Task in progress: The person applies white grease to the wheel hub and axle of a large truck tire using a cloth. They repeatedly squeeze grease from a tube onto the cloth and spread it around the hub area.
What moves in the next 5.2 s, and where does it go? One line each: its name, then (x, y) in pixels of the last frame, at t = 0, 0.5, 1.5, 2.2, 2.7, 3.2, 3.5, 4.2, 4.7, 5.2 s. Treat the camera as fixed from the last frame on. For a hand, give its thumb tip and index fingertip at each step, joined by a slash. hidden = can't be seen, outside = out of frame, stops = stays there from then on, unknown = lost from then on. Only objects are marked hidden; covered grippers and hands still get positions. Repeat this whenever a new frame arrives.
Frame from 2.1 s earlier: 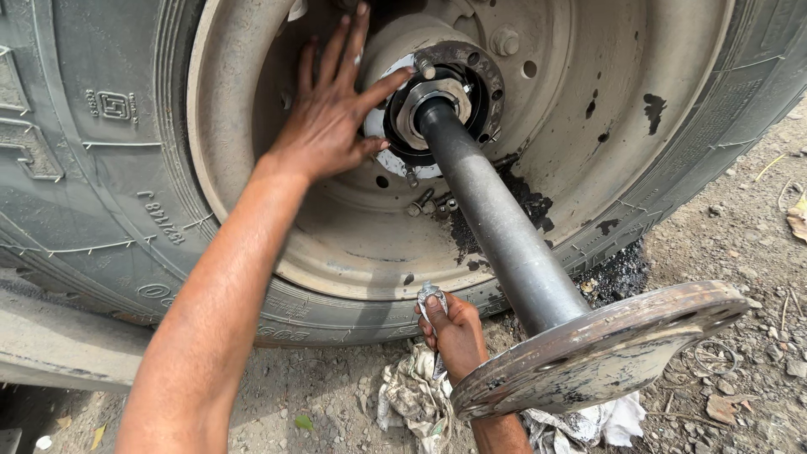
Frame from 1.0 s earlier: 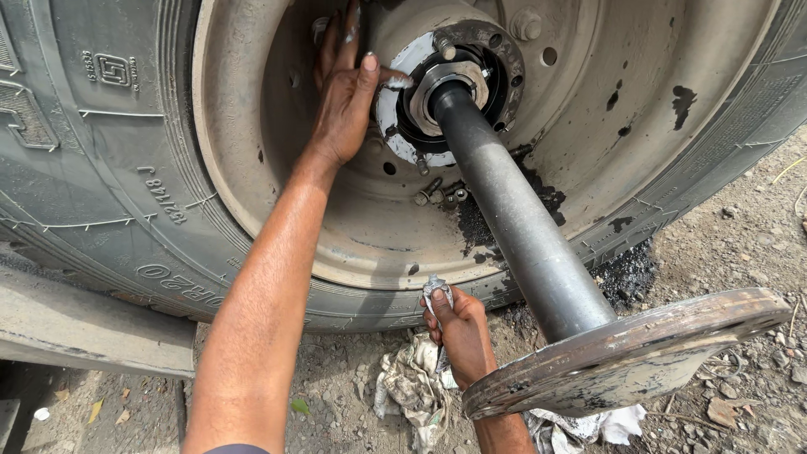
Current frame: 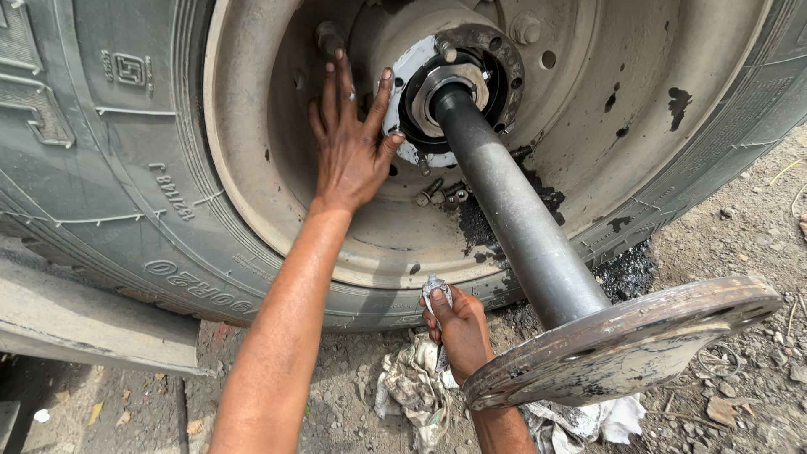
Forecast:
left hand: (405, 138)/(390, 77) (411, 144)/(375, 81) (411, 173)/(402, 109) (403, 176)/(401, 112) (364, 180)/(398, 117) (368, 169)/(394, 103) (364, 189)/(388, 127) (390, 187)/(401, 121) (401, 214)/(413, 155) (407, 208)/(413, 144)

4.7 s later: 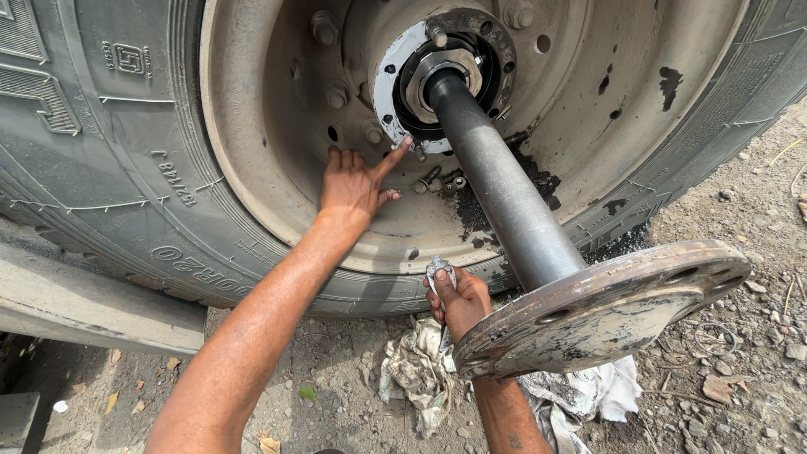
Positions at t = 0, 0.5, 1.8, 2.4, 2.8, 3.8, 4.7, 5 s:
small crumpled silver grease tube: (440, 276) (442, 276) (446, 278) (448, 277) (448, 277) (468, 274) (368, 299) (365, 305)
left hand: (397, 198)/(409, 138) (404, 192)/(408, 126) (405, 197)/(419, 140) (413, 191)/(430, 138) (406, 199)/(423, 155) (422, 302)/(405, 255) (359, 296)/(366, 265) (353, 314)/(363, 275)
right hand: (437, 268)/(427, 286) (439, 269)/(428, 286) (443, 271)/(433, 288) (445, 271)/(433, 288) (446, 270)/(435, 287) (466, 265)/(456, 278) (369, 309)/(359, 305) (365, 309)/(358, 311)

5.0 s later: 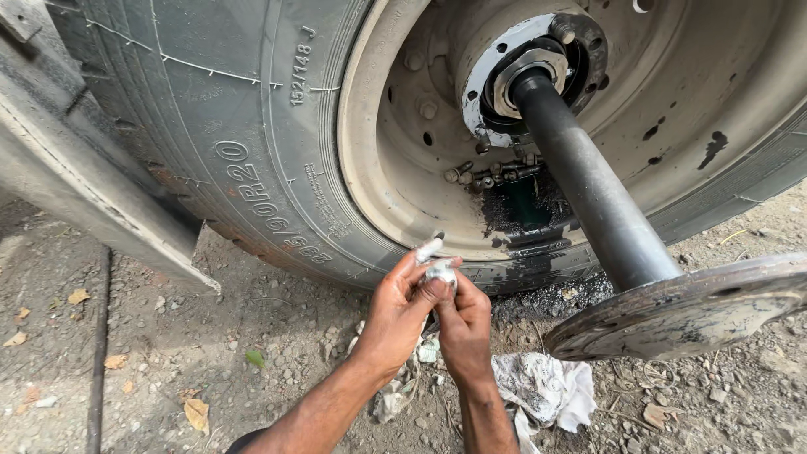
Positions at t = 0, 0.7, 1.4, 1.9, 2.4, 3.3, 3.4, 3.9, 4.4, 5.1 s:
small crumpled silver grease tube: (440, 275) (472, 290) (480, 281) stops
left hand: (444, 280)/(441, 246) (485, 298)/(484, 270) (487, 285)/(482, 261) (460, 188)/(473, 124) (428, 180)/(462, 141) (426, 164)/(465, 118) (434, 176)/(460, 120) (428, 162)/(462, 118) (433, 149)/(479, 116) (424, 180)/(471, 146)
right hand: (439, 279)/(418, 281) (473, 296)/(456, 290) (472, 283)/(457, 295) (485, 277)/(471, 288) stops

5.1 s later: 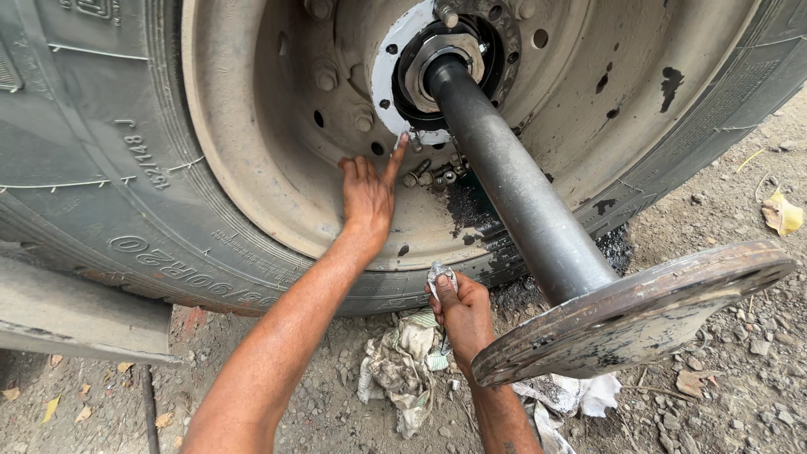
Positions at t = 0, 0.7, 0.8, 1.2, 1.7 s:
small crumpled silver grease tube: (441, 281) (447, 279) (447, 279) (458, 271) (493, 264)
left hand: (370, 192)/(401, 141) (398, 197)/(405, 147) (410, 202)/(416, 154) (456, 169)/(394, 126) (453, 146)/(385, 124)
right hand: (440, 277)/(425, 294) (444, 275)/(431, 290) (445, 274)/(431, 290) (456, 266)/(445, 279) (492, 257)/(478, 270)

